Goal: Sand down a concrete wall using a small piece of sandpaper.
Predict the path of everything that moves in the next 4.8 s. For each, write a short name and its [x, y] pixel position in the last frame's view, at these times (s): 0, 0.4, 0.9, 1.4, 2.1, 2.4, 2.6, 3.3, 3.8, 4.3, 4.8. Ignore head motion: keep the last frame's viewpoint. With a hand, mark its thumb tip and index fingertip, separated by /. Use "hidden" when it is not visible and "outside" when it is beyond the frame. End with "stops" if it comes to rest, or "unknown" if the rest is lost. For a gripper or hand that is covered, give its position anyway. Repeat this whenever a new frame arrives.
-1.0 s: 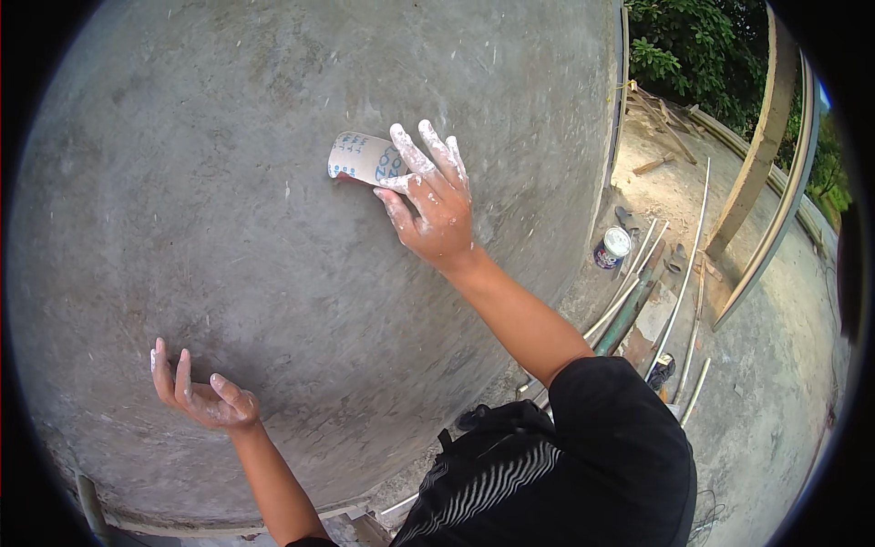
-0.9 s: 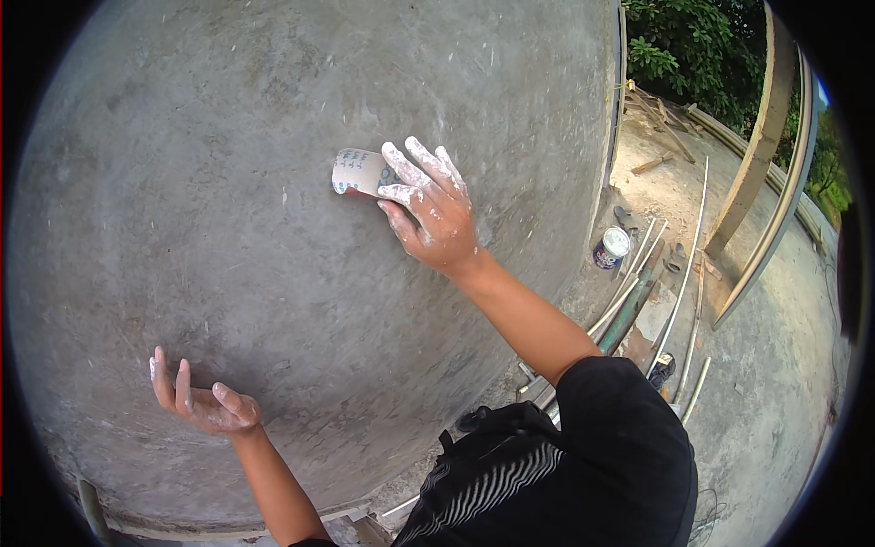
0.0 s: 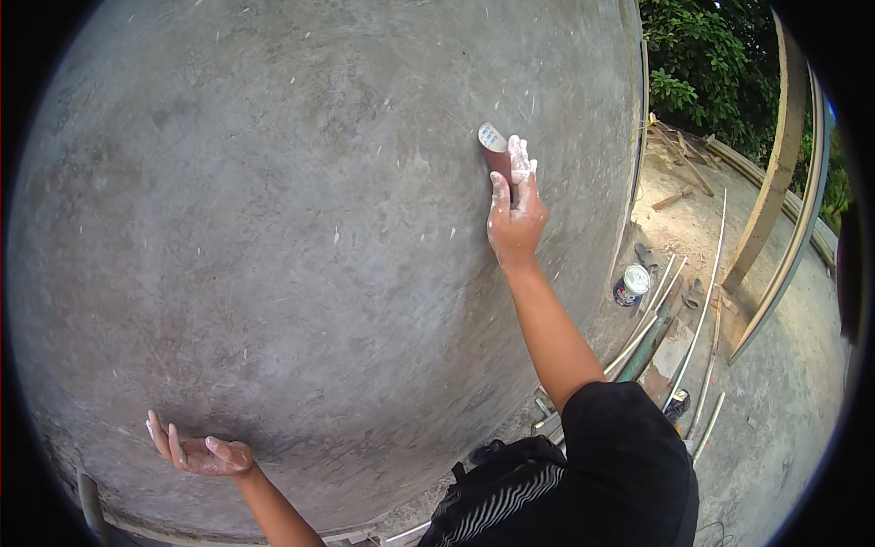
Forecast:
small piece of sandpaper with blue print: [498, 153] [513, 156] [482, 169] [519, 139] [493, 142] [449, 154] [497, 113] [457, 159] [328, 310] [326, 325] [128, 445]
left hand: [202, 437]/[167, 424] [202, 438]/[168, 424] [205, 441]/[171, 426] [205, 439]/[172, 423] [208, 439]/[177, 419] [206, 441]/[178, 420] [206, 441]/[178, 419] [221, 438]/[192, 418] [344, 376]/[362, 344] [324, 366]/[326, 325] [161, 451]/[127, 432]
right hand: [486, 183]/[493, 169] [499, 186]/[503, 180] [470, 200]/[475, 176] [506, 169]/[510, 159] [486, 172]/[487, 157] [458, 173]/[457, 157] [487, 151]/[486, 133] [446, 199]/[435, 182] [366, 333]/[354, 328] [382, 312]/[369, 303] [493, 243]/[478, 249]

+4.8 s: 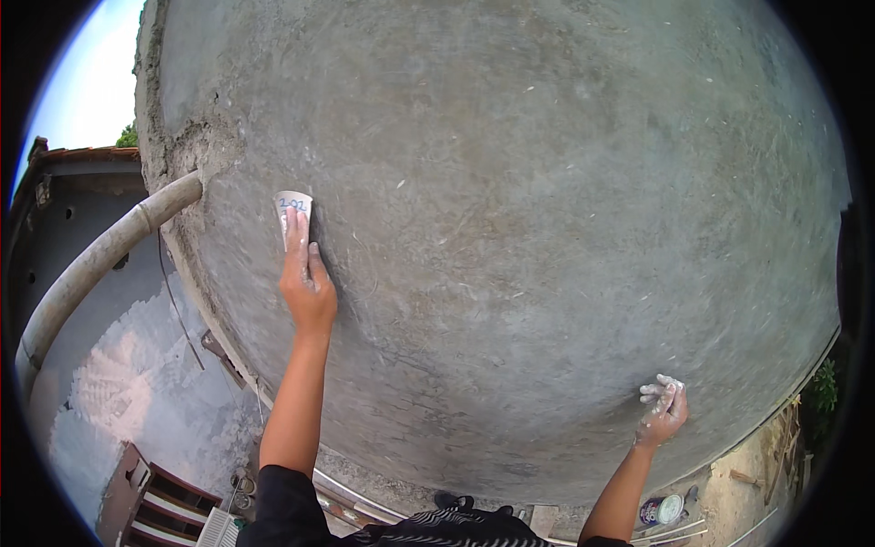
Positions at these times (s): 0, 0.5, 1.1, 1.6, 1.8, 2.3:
small piece of sandpaper with blue print: [294, 220] [304, 136] [285, 136] [368, 95] [431, 108] [472, 145]
left hand: [315, 256]/[310, 214] [312, 171]/[308, 127] [295, 166]/[292, 126] [361, 137]/[384, 89] [396, 145]/[437, 105] [432, 174]/[476, 142]
right hand: [674, 385]/[661, 380] [665, 366]/[635, 389] [690, 359]/[706, 338] [671, 354]/[699, 334] [667, 351]/[697, 331] [660, 346]/[694, 327]

